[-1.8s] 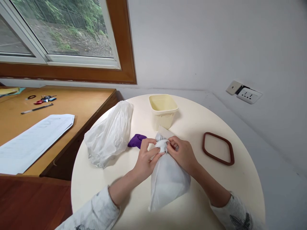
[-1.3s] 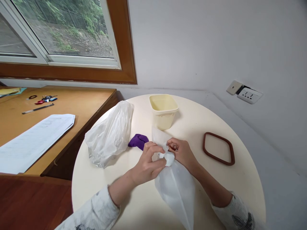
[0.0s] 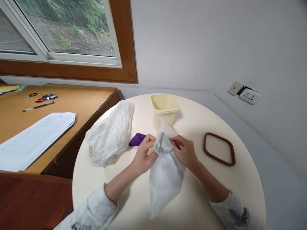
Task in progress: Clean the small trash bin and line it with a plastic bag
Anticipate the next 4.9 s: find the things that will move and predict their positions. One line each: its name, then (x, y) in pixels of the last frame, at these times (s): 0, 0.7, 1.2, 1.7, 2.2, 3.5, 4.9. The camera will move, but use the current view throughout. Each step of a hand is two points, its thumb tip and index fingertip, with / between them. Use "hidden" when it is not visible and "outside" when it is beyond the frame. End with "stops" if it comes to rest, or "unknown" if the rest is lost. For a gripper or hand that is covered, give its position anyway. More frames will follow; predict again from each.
small knotted white trash bag: (165, 169) (156, 170) (157, 169) (157, 169) (156, 167) (159, 180) (193, 133)
left hand: (161, 148)/(162, 154) (157, 147)/(160, 149) (155, 145)/(156, 149) (150, 145)/(151, 147) (150, 140)/(149, 139) (153, 146)/(152, 152) (155, 141)/(154, 135)
right hand: (172, 142)/(173, 146) (162, 154)/(159, 145) (160, 153)/(159, 147) (160, 153)/(159, 147) (162, 151)/(161, 141) (158, 156)/(157, 157) (204, 124)/(205, 122)

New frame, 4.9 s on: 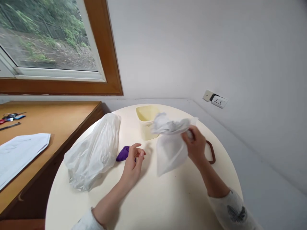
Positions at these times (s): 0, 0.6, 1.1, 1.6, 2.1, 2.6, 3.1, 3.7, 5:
small knotted white trash bag: (171, 141) (176, 117) (179, 117) stops
left hand: (142, 153)/(141, 147) (146, 155)/(145, 149) (148, 156)/(148, 150) (147, 158)/(149, 158) (148, 160)/(150, 166) (149, 166)/(153, 171) (148, 168)/(153, 171) (142, 168)/(145, 171) (143, 129)/(137, 129)
right hand: (182, 131)/(183, 129) (179, 115)/(180, 113) (174, 124)/(171, 121) (169, 127)/(169, 120) (166, 149)/(163, 142) (164, 151)/(161, 145) (165, 152)/(161, 145) (165, 152)/(162, 145) (157, 158)/(151, 154)

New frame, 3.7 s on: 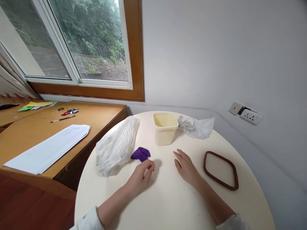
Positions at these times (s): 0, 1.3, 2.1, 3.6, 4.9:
small pale yellow trash bin: (166, 128) (161, 129) (152, 130) (159, 137) (159, 137)
purple cleaning cloth: (141, 154) (141, 154) (147, 165) (183, 173) (187, 169)
left hand: (152, 168)/(154, 172) (157, 132)/(152, 132) (149, 143)/(145, 143) (154, 151)/(151, 151) (155, 151)/(152, 150)
right hand: (177, 160)/(174, 153) (167, 163)/(162, 158) (151, 168)/(147, 166) (188, 170)/(186, 161) (192, 156)/(192, 160)

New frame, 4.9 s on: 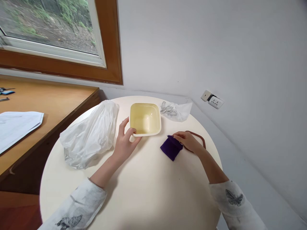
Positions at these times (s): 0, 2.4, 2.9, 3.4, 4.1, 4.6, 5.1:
small pale yellow trash bin: (145, 120) (156, 135) (155, 135) (151, 129) (153, 131) (153, 133) (156, 134)
purple cleaning cloth: (171, 147) hidden (143, 126) (141, 137) (145, 141) (148, 145) (150, 141)
left hand: (140, 135)/(137, 135) (146, 149)/(149, 134) (146, 149)/(147, 132) (142, 146)/(139, 125) (144, 147)/(141, 127) (145, 149)/(144, 131) (147, 150)/(145, 130)

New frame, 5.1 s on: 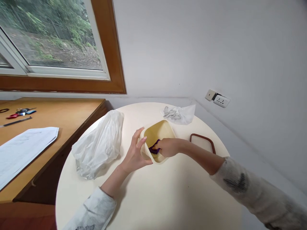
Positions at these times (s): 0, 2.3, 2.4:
purple cleaning cloth: (154, 148) (150, 130) (149, 132)
left hand: (153, 157)/(148, 137) (155, 155)/(143, 133) (154, 155)/(143, 133)
right hand: (163, 156)/(156, 158) (150, 125)/(147, 122) (149, 128)/(146, 125)

